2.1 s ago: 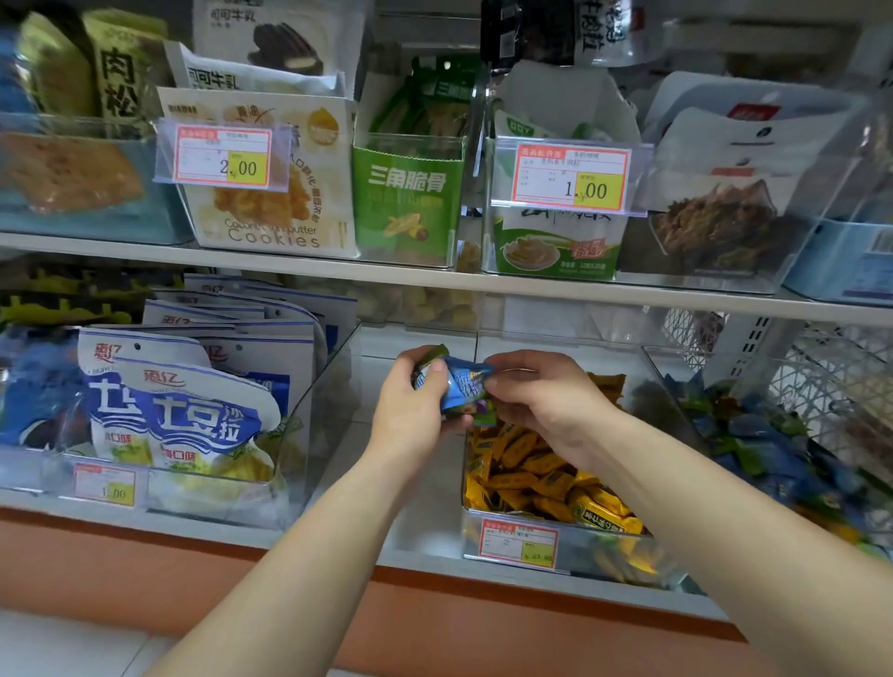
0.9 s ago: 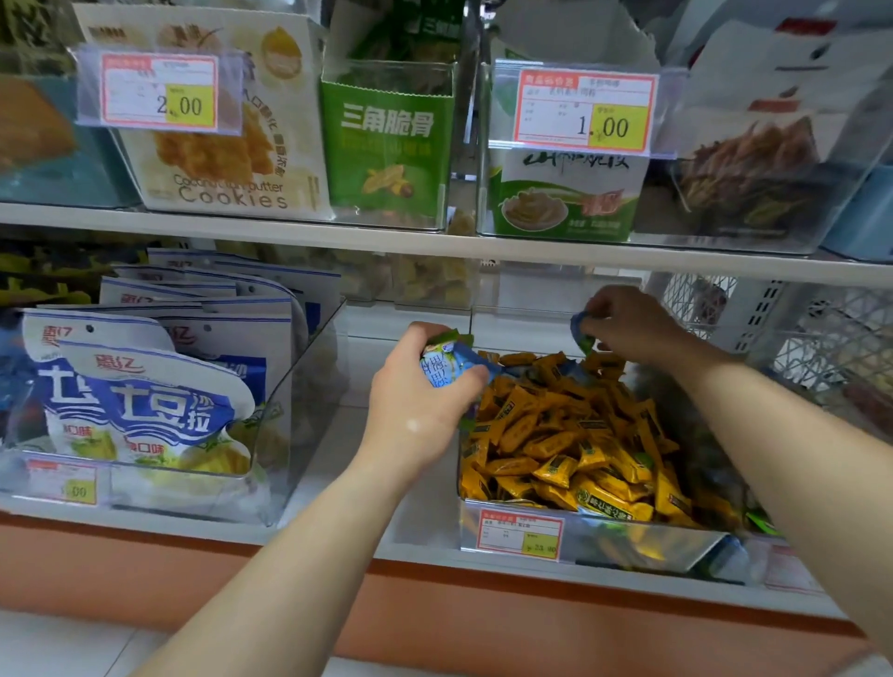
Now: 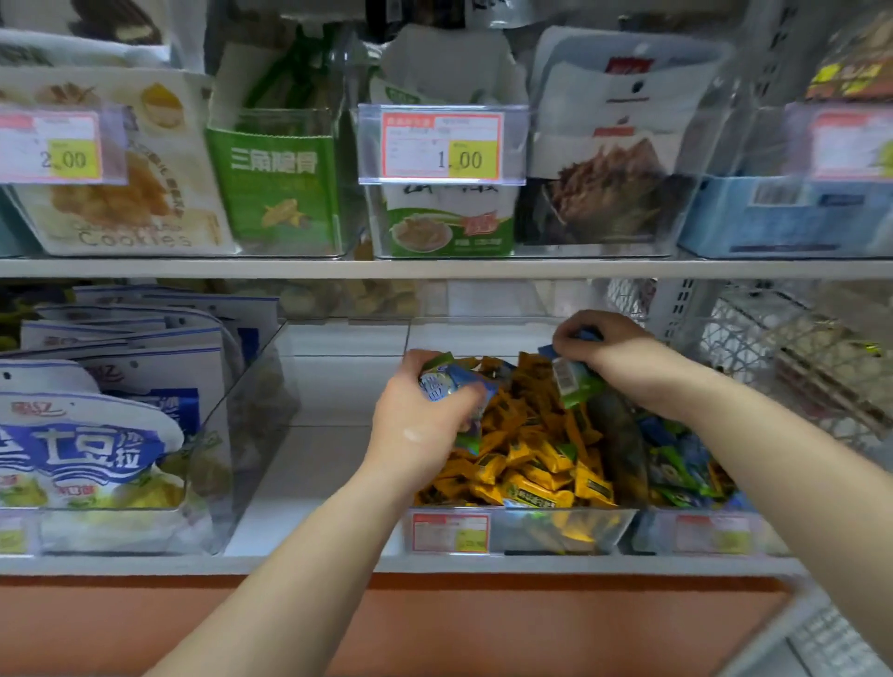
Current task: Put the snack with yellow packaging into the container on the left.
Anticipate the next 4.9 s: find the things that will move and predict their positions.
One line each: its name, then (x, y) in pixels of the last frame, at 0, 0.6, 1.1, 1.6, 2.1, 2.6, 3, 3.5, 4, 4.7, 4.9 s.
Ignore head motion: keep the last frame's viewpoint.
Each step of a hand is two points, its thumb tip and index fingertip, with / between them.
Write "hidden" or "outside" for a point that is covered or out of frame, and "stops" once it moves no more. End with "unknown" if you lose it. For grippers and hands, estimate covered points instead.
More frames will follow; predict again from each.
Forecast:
bunch of blue-green snack packets: (453, 387) (695, 352) hidden hidden hidden hidden hidden hidden hidden hidden hidden
blue-green snack packet: (573, 374) (709, 351) hidden hidden hidden hidden hidden hidden hidden hidden hidden
blue-green snack packet: hidden hidden (566, 450) (602, 410) (645, 363) (653, 394) (644, 393) (613, 408) (644, 390) (638, 412) (639, 410)
blue-green snack packet: hidden hidden hidden hidden hidden (493, 502) (508, 480) (530, 449) (603, 409) (601, 437) (601, 436)
left hand: (480, 386)/(454, 362) (728, 365)/(687, 290) (581, 469)/(576, 435) (551, 451)/(554, 438) (592, 401)/(578, 390) (504, 444)/(498, 420) (556, 526)/(544, 499) (531, 428)/(527, 415) (557, 481)/(557, 485) (511, 565)/(512, 497) (507, 582)/(508, 505)
right hand: (550, 340)/(549, 344) (699, 318)/(696, 317) (612, 423)/(604, 384) (620, 430)/(618, 381) (632, 370)/(628, 358) (640, 404)/(634, 384) (638, 399)/(635, 383) (605, 406)/(614, 391) (626, 379)/(631, 373) (613, 415)/(619, 390) (615, 415)/(620, 391)

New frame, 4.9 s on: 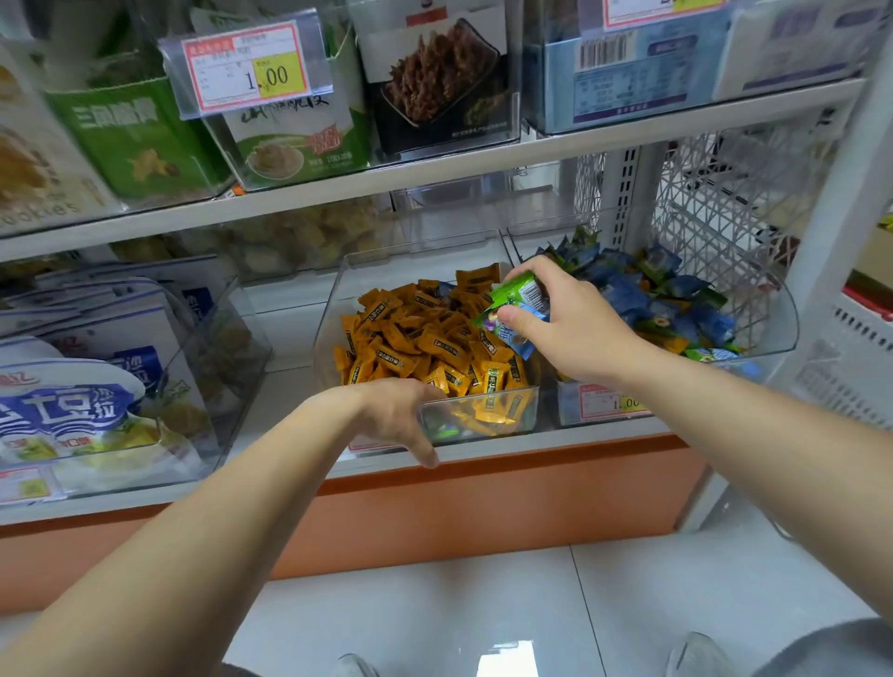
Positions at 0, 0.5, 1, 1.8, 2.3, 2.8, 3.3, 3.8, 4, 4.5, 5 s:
blue-green snack packet: (522, 297) (520, 296) (519, 294) (487, 325) (518, 309) (644, 221) hidden hidden hidden hidden hidden
blue-green snack packet: (507, 329) (507, 331) (504, 330) (483, 336) (507, 324) (649, 228) hidden hidden hidden hidden hidden
blue-green snack packet: (445, 431) (445, 431) (432, 390) (473, 284) (515, 271) (653, 205) hidden hidden hidden hidden hidden
left hand: (439, 463)/(446, 406) (438, 459)/(449, 398) (458, 413)/(445, 392) (448, 279)/(465, 284) (481, 256)/(505, 264) (488, 342)/(496, 326) (501, 375)/(470, 401) (536, 391)/(527, 392) (511, 429)/(486, 394) (535, 434)/(524, 374) (495, 365)/(485, 365)
right hand: (499, 305)/(505, 283) (497, 305)/(503, 285) (493, 304)/(502, 280) (484, 284)/(460, 293) (492, 273)/(488, 272) (618, 228)/(642, 186) (514, 304)/(526, 254) (520, 325)/(528, 282) (522, 325)/(530, 281) (520, 327)/(530, 277) (517, 319)/(529, 269)

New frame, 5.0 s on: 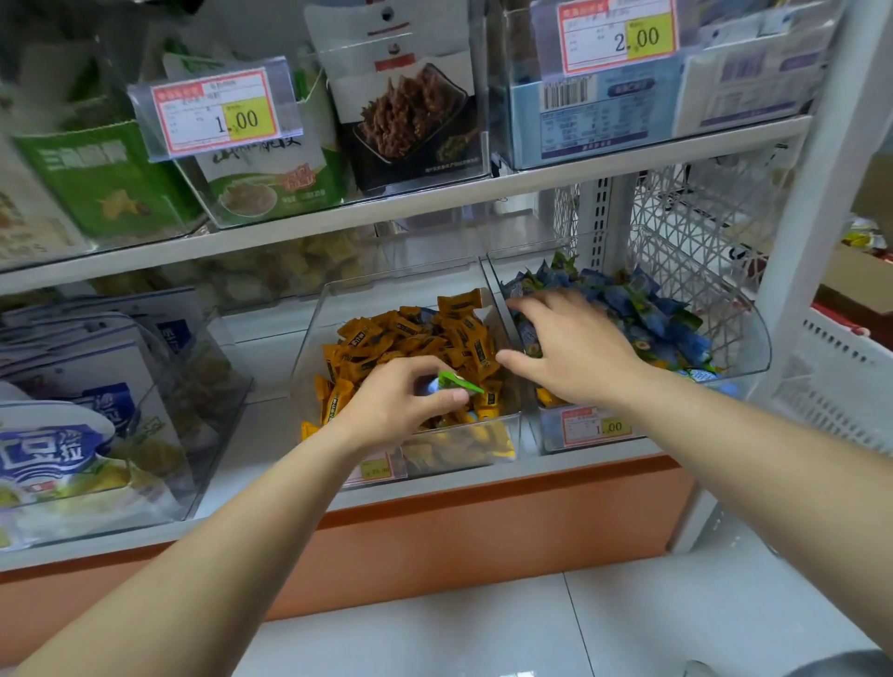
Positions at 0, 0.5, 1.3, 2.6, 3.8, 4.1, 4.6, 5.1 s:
blue-green snack packet: (453, 384) (478, 330) (519, 332) (492, 331) hidden hidden hidden hidden
blue-green snack packet: hidden hidden hidden hidden hidden (419, 296) (286, 338) (280, 365)
left hand: (475, 394)/(466, 393) (455, 321)/(457, 310) (502, 456)/(481, 406) (461, 320)/(456, 301) (436, 318)/(422, 307) (428, 306)/(424, 292) (311, 338)/(290, 332) (298, 360)/(282, 372)
right hand: (496, 346)/(508, 296) (484, 319)/(481, 312) (526, 319)/(520, 314) (478, 323)/(479, 313) (478, 310)/(474, 282) (470, 324)/(471, 289) (361, 352)/(351, 329) (405, 383)/(410, 368)

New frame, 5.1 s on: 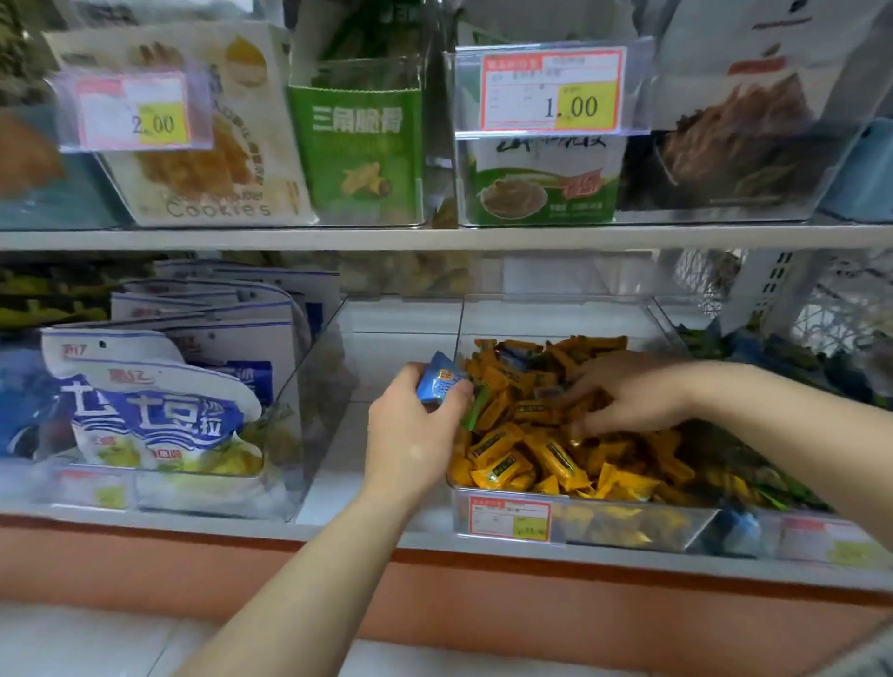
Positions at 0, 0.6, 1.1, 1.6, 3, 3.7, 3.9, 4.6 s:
blue-green snack packet: (445, 382) (445, 381) (508, 353) (625, 377) hidden hidden hidden hidden
blue-green snack packet: hidden (516, 355) (562, 339) (689, 384) hidden hidden hidden hidden
blue-green snack packet: hidden hidden hidden hidden (531, 373) (405, 368) (407, 366) (421, 366)
left hand: (466, 380)/(445, 390) (468, 378)/(451, 383) (533, 359)/(518, 344) (656, 395)/(630, 369) (475, 366)/(432, 319) (417, 364)/(411, 368) (415, 363)/(415, 372) (432, 361)/(426, 366)
right hand: (565, 429)/(557, 409) (501, 368)/(502, 354) (564, 343)/(572, 323) (650, 372)/(639, 366) (542, 356)/(538, 354) (493, 412)/(505, 406) (560, 403)/(571, 400) (520, 381)/(517, 375)

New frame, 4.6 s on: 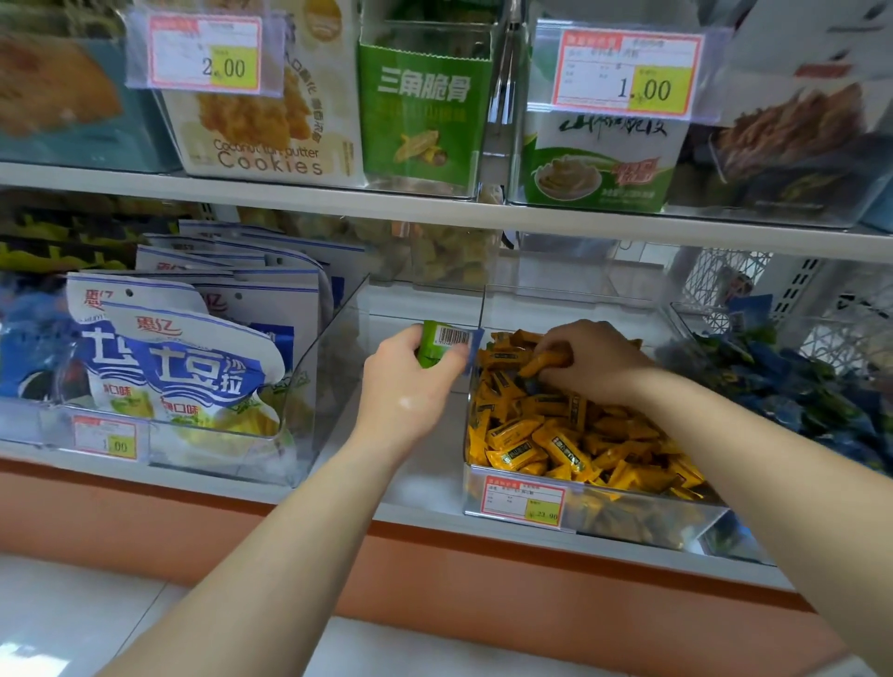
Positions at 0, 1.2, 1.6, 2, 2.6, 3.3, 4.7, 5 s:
blue-green snack packet: (448, 343) (460, 347) (432, 351) (427, 361) (438, 363) (476, 356) (428, 384) (423, 389)
blue-green snack packet: hidden (496, 342) (417, 341) (408, 347) (420, 352) (481, 340) (422, 377) (418, 381)
blue-green snack packet: hidden hidden hidden hidden (521, 366) (493, 342) (428, 370) (424, 375)
left hand: (460, 339)/(452, 344) (467, 314)/(471, 316) (442, 334)/(421, 321) (437, 344)/(417, 330) (449, 346)/(430, 333) (451, 318)/(471, 321) (431, 351)/(429, 353) (428, 354)/(425, 357)
right hand: (537, 371)/(535, 365) (525, 346)/(521, 331) (516, 350)/(507, 349) (515, 376)/(501, 366) (513, 372)/(506, 366) (502, 351)/(507, 339) (474, 370)/(482, 336) (473, 376)/(479, 346)

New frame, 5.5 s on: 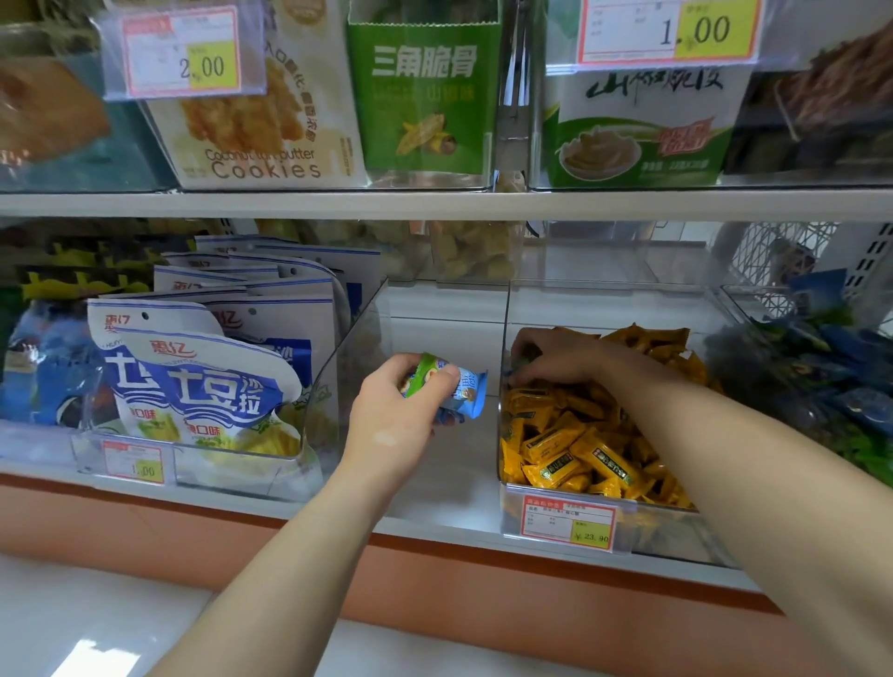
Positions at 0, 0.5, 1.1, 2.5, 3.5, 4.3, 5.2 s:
blue-green snack packet: (448, 399) (456, 380) (872, 396) hidden hidden hidden hidden
blue-green snack packet: (442, 391) (450, 372) (877, 387) hidden hidden hidden hidden
blue-green snack packet: (448, 384) (454, 366) outside hidden hidden hidden hidden
blue-green snack packet: (522, 357) (577, 328) outside hidden hidden hidden hidden
blue-green snack packet: hidden hidden hidden (540, 370) (587, 330) (460, 362) (470, 373)
handful of yellow snack packets: hidden hidden hidden hidden hidden (534, 385) (595, 331)
left hand: (451, 364)/(447, 365) (457, 346)/(450, 340) outside/(863, 354) (622, 462)/(598, 452) (624, 447)/(613, 407) (480, 366)/(466, 342) (489, 382)/(473, 355)
right hand: (503, 380)/(508, 360) (578, 291)/(571, 296) outside (537, 376)/(519, 369) (587, 320)/(596, 324) (518, 444)/(510, 357) (587, 368)/(593, 292)

